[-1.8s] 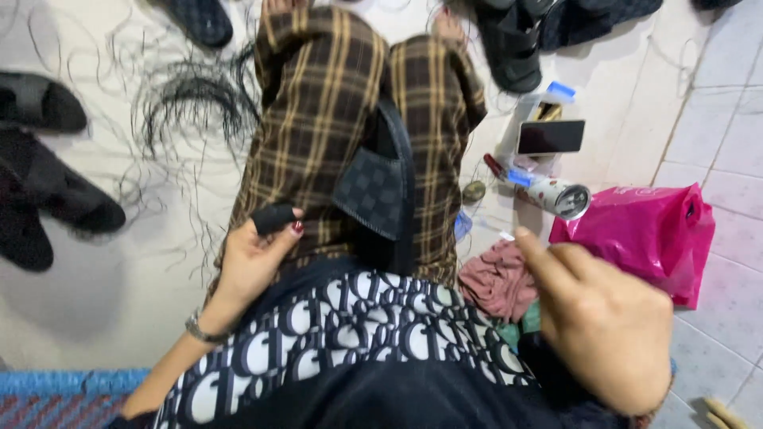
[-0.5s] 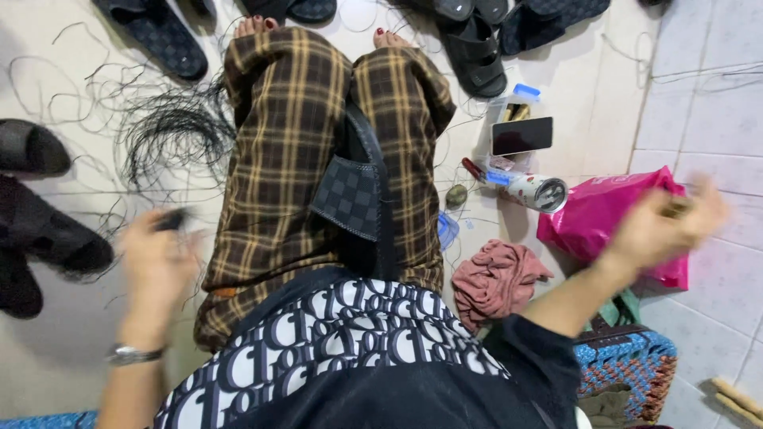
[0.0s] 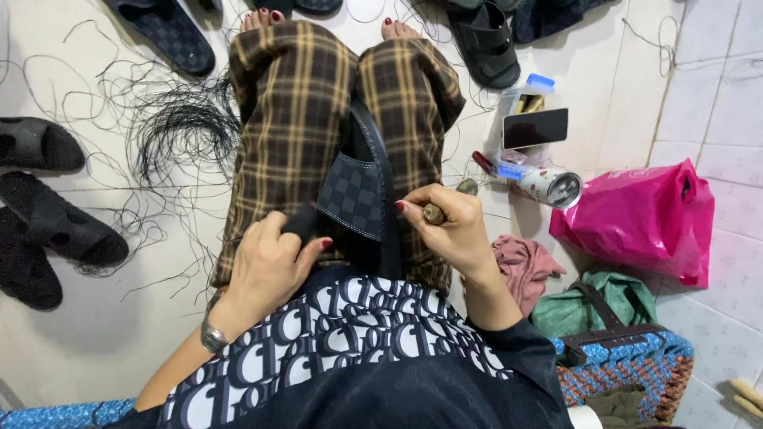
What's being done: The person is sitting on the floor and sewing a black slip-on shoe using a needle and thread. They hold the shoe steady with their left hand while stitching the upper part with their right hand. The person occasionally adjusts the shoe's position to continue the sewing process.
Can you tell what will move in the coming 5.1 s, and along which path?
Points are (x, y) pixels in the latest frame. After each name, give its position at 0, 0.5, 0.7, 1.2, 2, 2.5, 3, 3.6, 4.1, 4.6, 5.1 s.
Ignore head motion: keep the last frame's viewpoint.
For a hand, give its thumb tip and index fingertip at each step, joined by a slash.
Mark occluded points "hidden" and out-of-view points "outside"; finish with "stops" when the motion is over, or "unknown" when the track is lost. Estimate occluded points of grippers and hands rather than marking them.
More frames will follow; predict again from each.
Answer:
black checkered slide sandal: (364, 193) (364, 193) (364, 193) (365, 192) (365, 186) (355, 180) (355, 180) (362, 189) (355, 187) (362, 190) (362, 190)
wooden-handled sewing awl: (433, 213) (429, 198) (433, 194) (432, 190) (434, 201) (435, 208) (435, 208) hidden hidden hidden (441, 221)
left hand: (327, 247)/(297, 250) (202, 200)/(175, 224) (285, 205)/(203, 120) (370, 255)/(344, 148) (387, 235)/(363, 146) (335, 276)/(340, 265) (342, 260)/(345, 249) (344, 230)/(339, 229) (345, 242)/(344, 242) (326, 241)/(330, 226) (277, 215)/(272, 196)
right hand: (400, 204)/(401, 205) (435, 211)/(404, 183) (432, 208)/(397, 184) (432, 205)/(396, 183) (396, 197)/(384, 188) (342, 265)/(338, 240) (357, 238)/(359, 228) (434, 213)/(405, 198) (411, 215)/(395, 195) (459, 236)/(417, 205) (411, 231)/(410, 228)

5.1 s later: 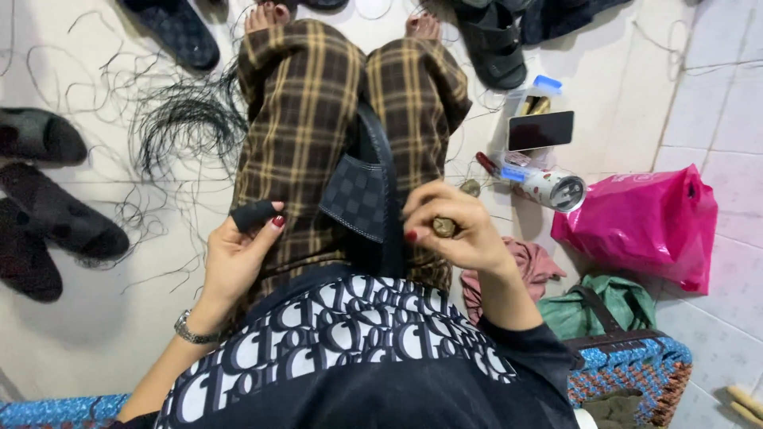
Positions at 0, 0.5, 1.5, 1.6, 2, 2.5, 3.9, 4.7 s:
wooden-handled sewing awl: (444, 225) (437, 235) (692, 195) (717, 191) (448, 197) hidden (392, 196) (387, 190)
left hand: (279, 215)/(275, 196) (283, 216)/(281, 200) (130, 242)/(102, 237) (218, 217)/(208, 229) (327, 274)/(343, 246) (278, 261)/(255, 279) (306, 233)/(279, 241) (338, 244)/(340, 249)

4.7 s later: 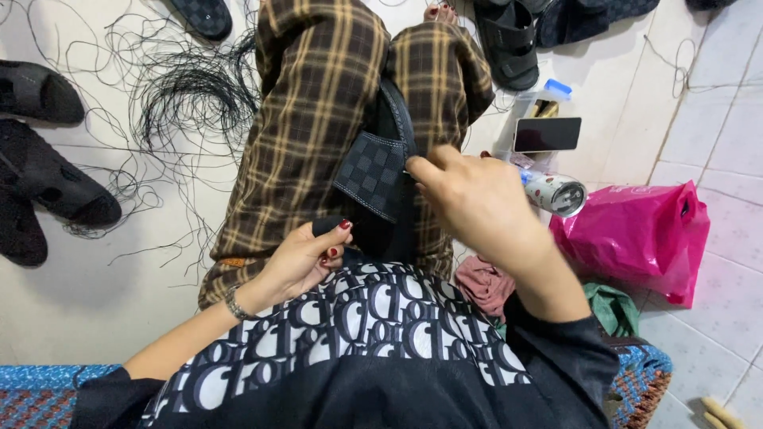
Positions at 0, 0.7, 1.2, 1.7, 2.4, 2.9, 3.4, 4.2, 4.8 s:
wooden-handled sewing awl: (408, 172) (409, 175) (425, 193) hidden hidden hidden (718, 257) (448, 188) (443, 189)
left hand: (346, 226)/(349, 232) (355, 215)/(344, 213) (327, 223)/(330, 209) (272, 201)/(266, 182) (249, 206)/(237, 195) (305, 222)/(306, 205) (324, 279)/(334, 274) (203, 171)/(165, 171) (402, 234)/(388, 138)
right hand: (424, 183)/(415, 166) (452, 187)/(438, 190) (471, 218)/(440, 186) (470, 237)/(467, 223) (481, 184)/(484, 184) (571, 188)/(560, 154) (700, 250)/(710, 234) (449, 193)/(424, 168) (450, 205)/(420, 169)

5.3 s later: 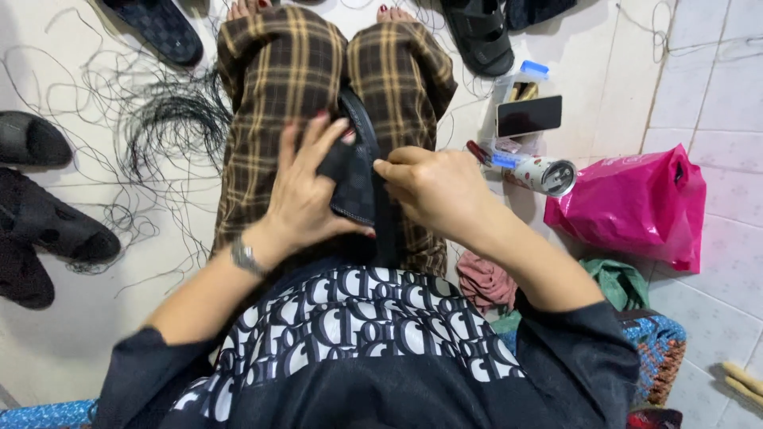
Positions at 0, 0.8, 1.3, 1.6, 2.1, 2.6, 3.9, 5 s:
black checkered slide sandal: (358, 179) (350, 177) (351, 180) (352, 178) (342, 167) (346, 179) (354, 186) (354, 186)
wooden-handled sewing awl: hidden hidden hidden hidden (432, 188) hidden (443, 198) (680, 171)
left hand: (370, 218)/(342, 162) (336, 228)/(332, 230) (346, 220)/(339, 222) (338, 239)/(341, 230) (327, 249)/(336, 242) (353, 210)/(348, 211) (262, 211)/(256, 193) (58, 239)/(51, 265)
right hand: (393, 186)/(378, 167) (400, 179)/(397, 176) (411, 188)/(392, 181) (414, 191)/(388, 172) (337, 228)/(337, 225) (393, 171)/(388, 171) (408, 201)/(410, 187) outside

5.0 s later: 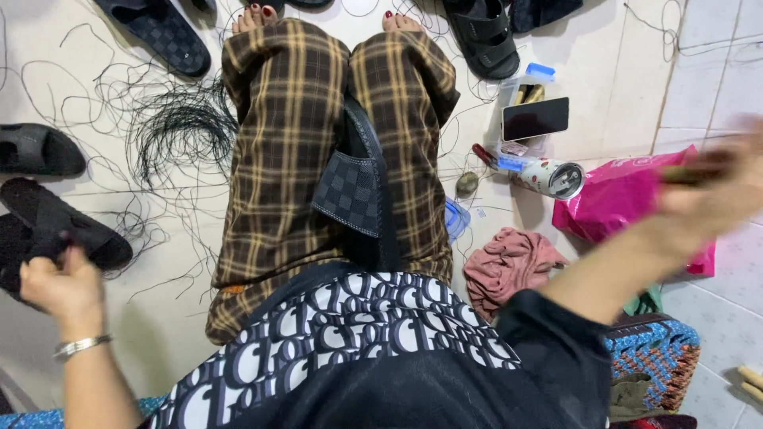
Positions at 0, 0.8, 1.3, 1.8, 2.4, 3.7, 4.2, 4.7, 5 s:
wooden-handled sewing awl: (691, 173) (454, 174) (361, 140) (377, 172) hidden (421, 217) (421, 228) (424, 237) (395, 218)
left hand: (72, 246)/(65, 272) (326, 244)/(296, 256) (193, 210)/(182, 217) (343, 245)/(325, 215) (348, 259)/(355, 238) unknown
right hand: outside (408, 168)/(415, 177) (361, 137)/(362, 104) (366, 165)/(355, 126) (483, 201)/(482, 187) (437, 241)/(423, 215) (415, 237)/(386, 209) (434, 253)/(403, 203) (402, 238)/(404, 207)

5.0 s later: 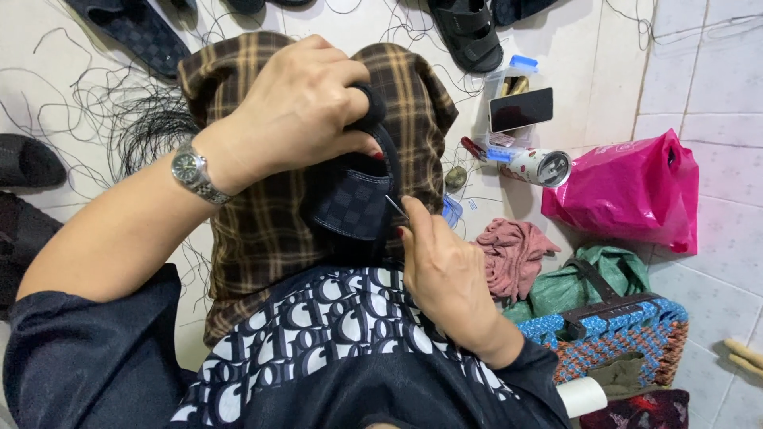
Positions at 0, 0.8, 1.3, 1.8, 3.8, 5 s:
black checkered slide sandal: (354, 193) (352, 186) (354, 195) (359, 154) (343, 186) (343, 186)
wooden-handled sewing awl: (398, 210) (392, 207) (387, 222) (389, 229) hidden (429, 208)
left hand: (378, 156)/(338, 115) (369, 160)/(320, 115) (368, 167)/(350, 115) (351, 196)/(374, 200) (113, 103)/(112, 117) (278, 106)/(243, 38)
right hand: (406, 230)/(407, 199) (386, 217)/(396, 196) (380, 234)/(394, 213) (380, 235)/(387, 217) unknown

